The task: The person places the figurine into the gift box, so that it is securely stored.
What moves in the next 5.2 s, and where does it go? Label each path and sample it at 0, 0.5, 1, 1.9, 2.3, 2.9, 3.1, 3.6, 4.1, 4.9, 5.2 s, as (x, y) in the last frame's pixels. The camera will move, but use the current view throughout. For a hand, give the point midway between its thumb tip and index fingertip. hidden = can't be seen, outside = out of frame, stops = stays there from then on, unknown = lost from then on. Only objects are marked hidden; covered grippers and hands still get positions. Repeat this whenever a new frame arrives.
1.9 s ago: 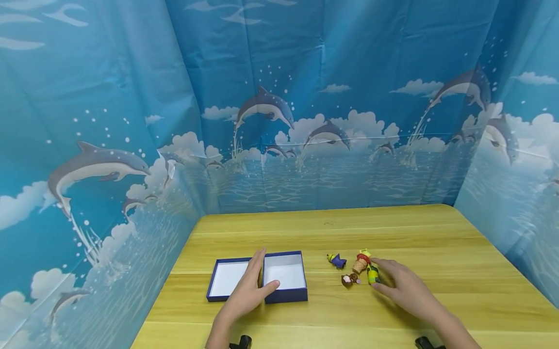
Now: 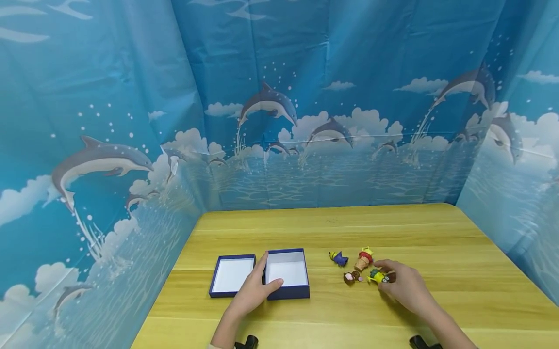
yellow minion figurine in green outfit: (378, 276) (378, 271) (375, 269) (370, 266) (363, 262) (351, 252) (344, 251) (332, 252) (320, 252) (303, 256) (297, 256)
right hand: (385, 275) (385, 265) (381, 265) (374, 261) (367, 258) (355, 249) (349, 248) (337, 249) (326, 249) (310, 253) (305, 254)

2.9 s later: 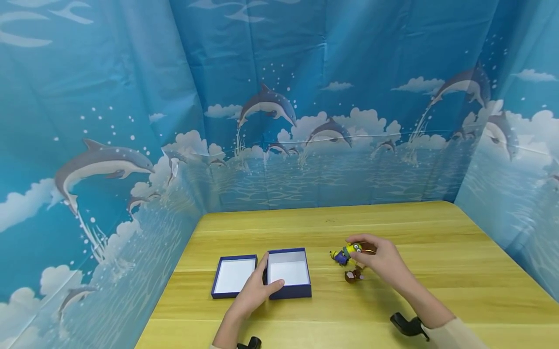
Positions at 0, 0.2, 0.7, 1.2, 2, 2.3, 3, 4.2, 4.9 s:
yellow minion figurine in green outfit: (352, 250) (345, 250) (333, 251) (321, 251) (304, 255) (299, 255) (292, 262) (284, 280) (283, 282)
right hand: (356, 248) (350, 246) (338, 248) (327, 247) (312, 252) (307, 253) (297, 257) (290, 275) (289, 279)

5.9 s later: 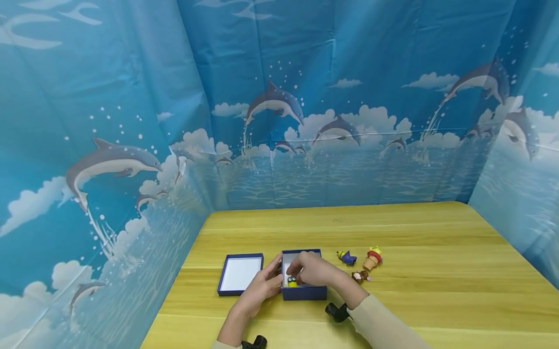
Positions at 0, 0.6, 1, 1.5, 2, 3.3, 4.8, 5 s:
right hand: (302, 277) (300, 282) (300, 280) (299, 280) (298, 276) (337, 245) (346, 258) (345, 259)

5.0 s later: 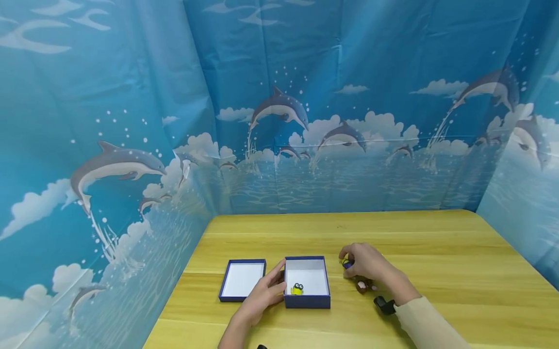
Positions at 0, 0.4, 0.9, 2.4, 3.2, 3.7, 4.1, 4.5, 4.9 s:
minion figurine in purple cape: (347, 262) (347, 262) (348, 259) (342, 245) (340, 250) (338, 253) (334, 256) (330, 259) (323, 263)
right hand: (349, 267) (350, 269) (353, 261) (348, 243) (345, 246) (342, 247) (337, 249) (332, 252) (328, 256)

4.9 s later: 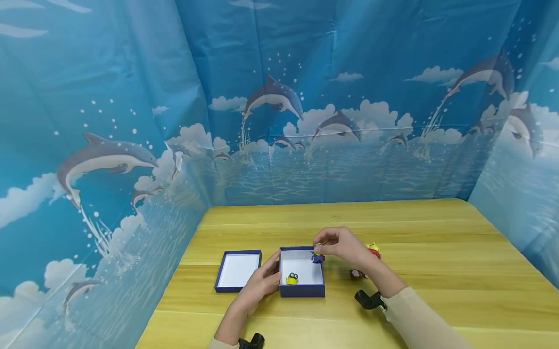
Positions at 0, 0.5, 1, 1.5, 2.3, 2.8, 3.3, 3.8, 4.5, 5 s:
minion figurine in purple cape: (318, 254) (312, 258) (308, 268) (306, 274) (306, 279) stops
right hand: (323, 247) (318, 252) (313, 262) (310, 269) (309, 272) (308, 275) (310, 278) (309, 275) (309, 275) (312, 266)

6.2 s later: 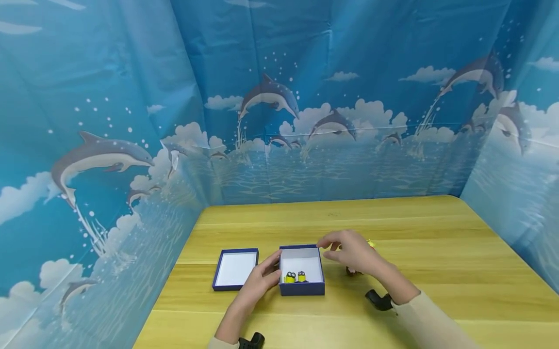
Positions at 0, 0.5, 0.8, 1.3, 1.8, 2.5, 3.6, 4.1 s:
right hand: (329, 251) (352, 255) (359, 259) (363, 267) (363, 271) (362, 278) (365, 281) (363, 275)

